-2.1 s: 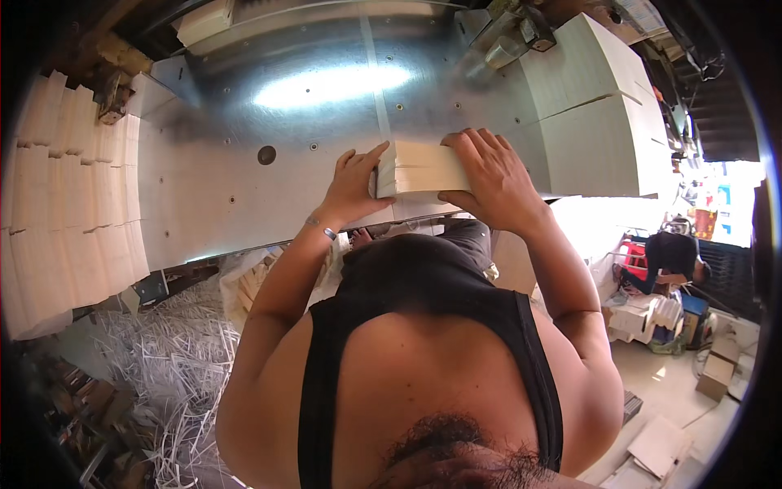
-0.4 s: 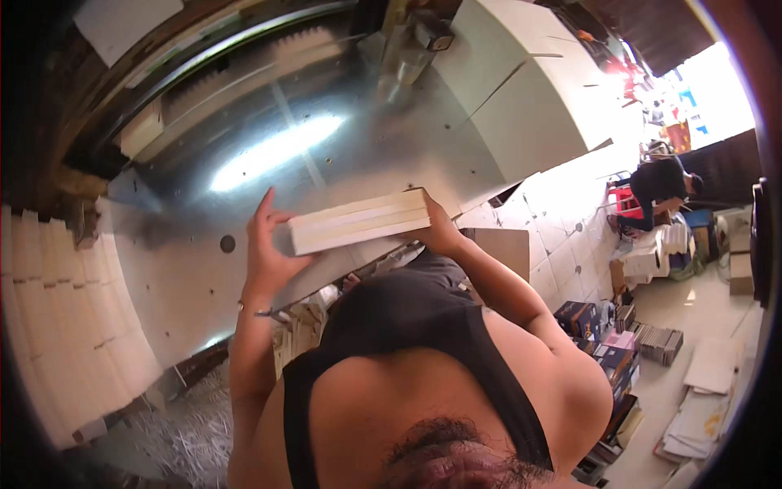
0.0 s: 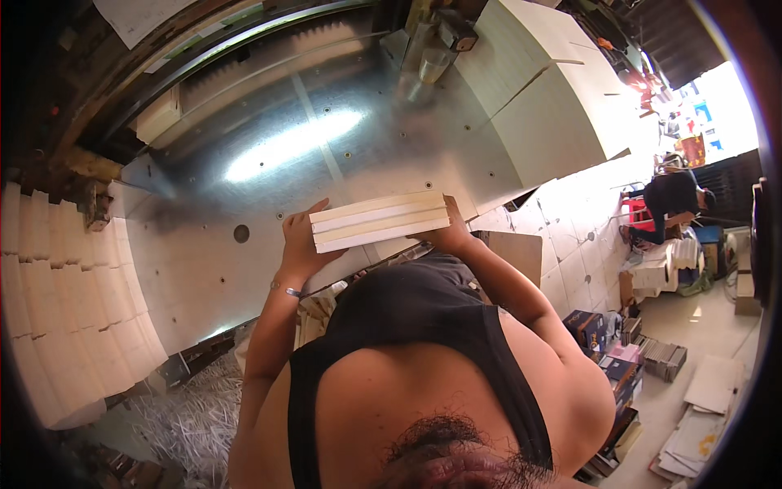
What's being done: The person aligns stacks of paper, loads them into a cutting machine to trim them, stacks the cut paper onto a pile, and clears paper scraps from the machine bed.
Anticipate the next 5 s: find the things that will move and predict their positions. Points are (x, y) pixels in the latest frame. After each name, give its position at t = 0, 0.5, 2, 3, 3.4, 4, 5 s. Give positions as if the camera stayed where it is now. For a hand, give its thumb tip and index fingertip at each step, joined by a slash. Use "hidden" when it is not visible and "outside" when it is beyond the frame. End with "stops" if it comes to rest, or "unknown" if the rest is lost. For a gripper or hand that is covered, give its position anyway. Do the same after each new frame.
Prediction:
cream paper stack: (380, 221) (390, 228) (389, 219) (373, 210) (375, 205) (355, 195) (330, 165)
left hand: (346, 242)/(337, 211) (352, 248)/(344, 224) (350, 249)/(337, 210) (336, 186)/(305, 152) (338, 191)/(323, 144) (321, 205)/(322, 176) (370, 236)/(385, 202)
right hand: (413, 233)/(412, 204) (422, 240)/(422, 216) (460, 230)/(461, 192) (423, 241)/(419, 199) (421, 238)/(413, 216) (396, 232)/(394, 208) (372, 211)/(367, 187)

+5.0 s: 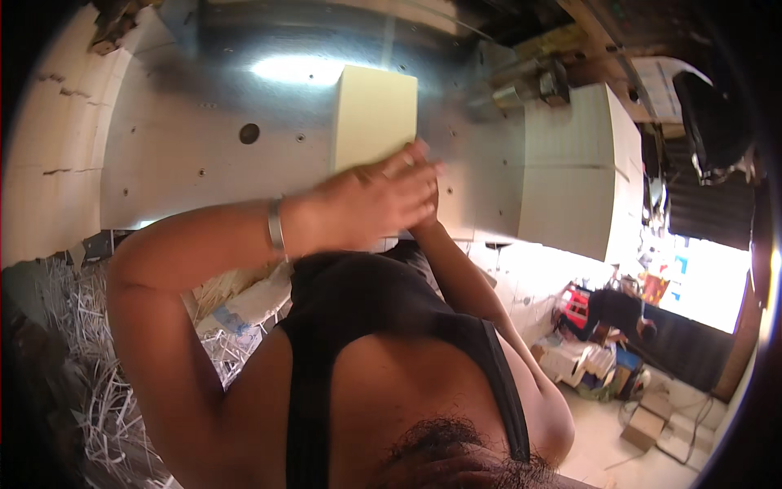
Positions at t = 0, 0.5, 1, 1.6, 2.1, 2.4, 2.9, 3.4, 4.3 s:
cream paper stack: (375, 119) (344, 26) outside outside outside outside outside outside hidden
left hand: (393, 214)/(425, 191) (235, 92)/(214, 65) (237, 96)/(216, 64) (236, 98)/(215, 66) (236, 97)/(216, 65) (236, 97)/(214, 65) (236, 90)/(215, 64) (232, 86)/(210, 63) (270, 156)/(233, 138)
right hand: (384, 182)/(394, 158) (358, 77)/(370, 51) outside outside outside outside (300, 19)/outside (303, 96)/(319, 45) (409, 246)/(407, 198)

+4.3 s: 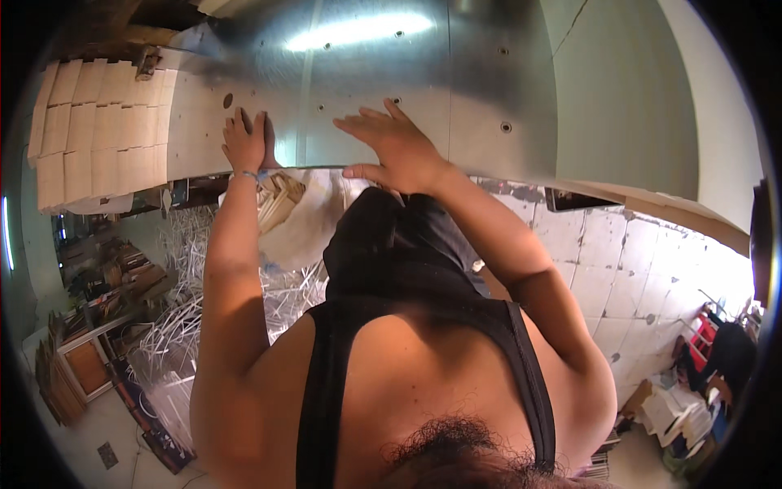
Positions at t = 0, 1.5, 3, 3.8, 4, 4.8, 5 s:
left hand: (263, 115)/(239, 108) (253, 120)/(235, 117) (266, 116)/(241, 112) (266, 117)/(243, 110) (267, 117)/(244, 110) (298, 135)/(278, 109) (300, 137)/(284, 109)
right hand: (348, 179)/(342, 122) (349, 190)/(333, 138) unknown

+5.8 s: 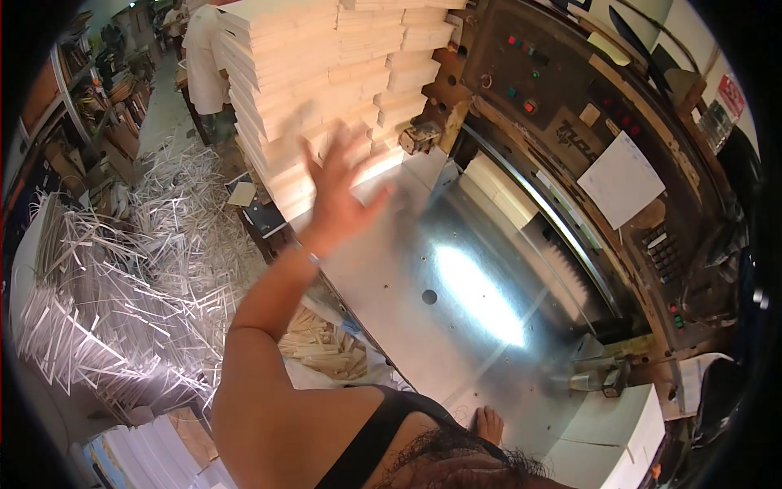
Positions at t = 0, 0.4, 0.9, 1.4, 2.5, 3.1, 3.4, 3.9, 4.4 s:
cream paper stack: hidden outside outside outside hidden (452, 338) (468, 349) (481, 353) (482, 353)
left hand: (391, 189)/(389, 156) (376, 12)/outside (413, 30)/outside outside unknown
right hand: (459, 432)/(481, 411) (472, 426)/(481, 409) (468, 427)/(482, 409) (472, 426)/(483, 410) (468, 410)/(497, 395) (463, 369)/(472, 351) (461, 386)/(477, 372) (472, 385)/(484, 375) (469, 387)/(484, 375)

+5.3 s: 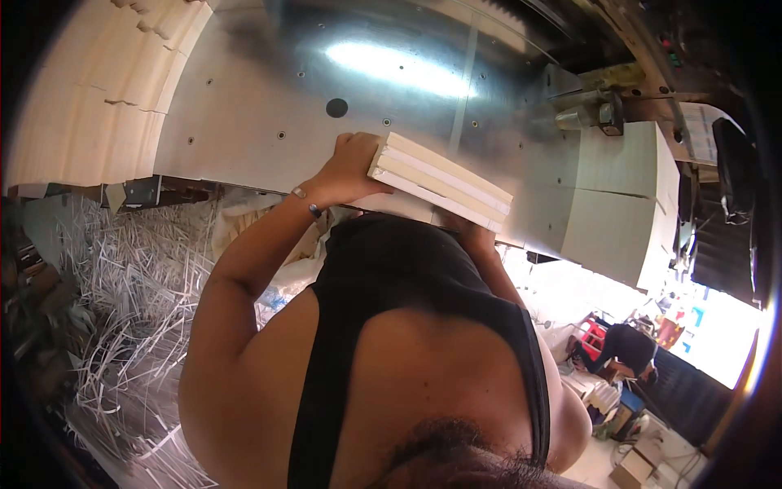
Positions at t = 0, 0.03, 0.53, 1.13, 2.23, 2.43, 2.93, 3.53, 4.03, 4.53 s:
cream paper stack: (440, 182) (441, 181) (440, 167) (451, 136) (474, 131) (486, 141) (485, 131) (432, 43) outside outside
left hand: (389, 190)/(392, 151) (390, 188)/(393, 149) (381, 180)/(384, 146) (389, 161)/(397, 126) (436, 104)/(421, 64) (441, 105)/(432, 61) (447, 112)/(432, 59) (332, 145)/(292, 105) (336, 154)/(297, 118) (335, 154)/(296, 123)
right hand: (444, 208)/(453, 195) (446, 206)/(454, 194) (471, 220)/(496, 184) (495, 214)/(513, 178) (480, 184)/(485, 189) (480, 189)/(494, 192) (461, 206)/(476, 183) (473, 114)/(485, 91) (474, 30)/(485, 10) outside

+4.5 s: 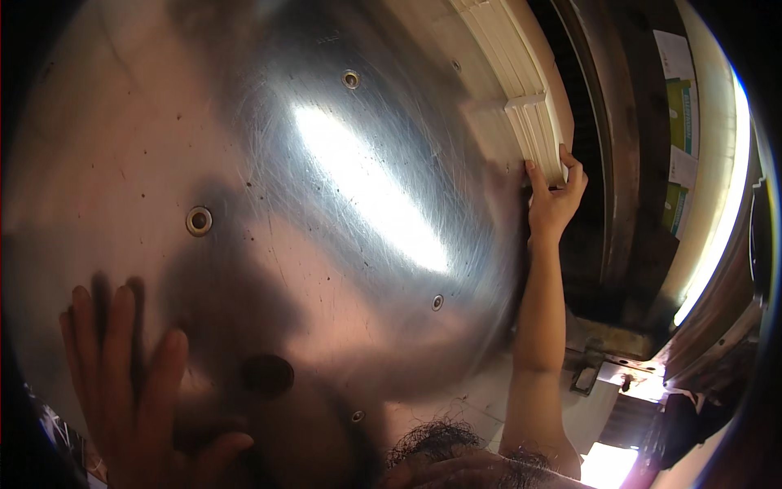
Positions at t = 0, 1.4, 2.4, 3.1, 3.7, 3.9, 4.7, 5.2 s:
cream paper stack: (545, 137) (546, 126) (533, 111) (564, 139) stops
left hand: (234, 434)/(157, 327) (233, 425)/(157, 319) (244, 423)/(198, 338) (250, 373)/(221, 292) unknown
right hand: (528, 164)/(557, 149) (539, 146)/(542, 151) (520, 137)/(534, 137) (378, 322)/(455, 253) unknown

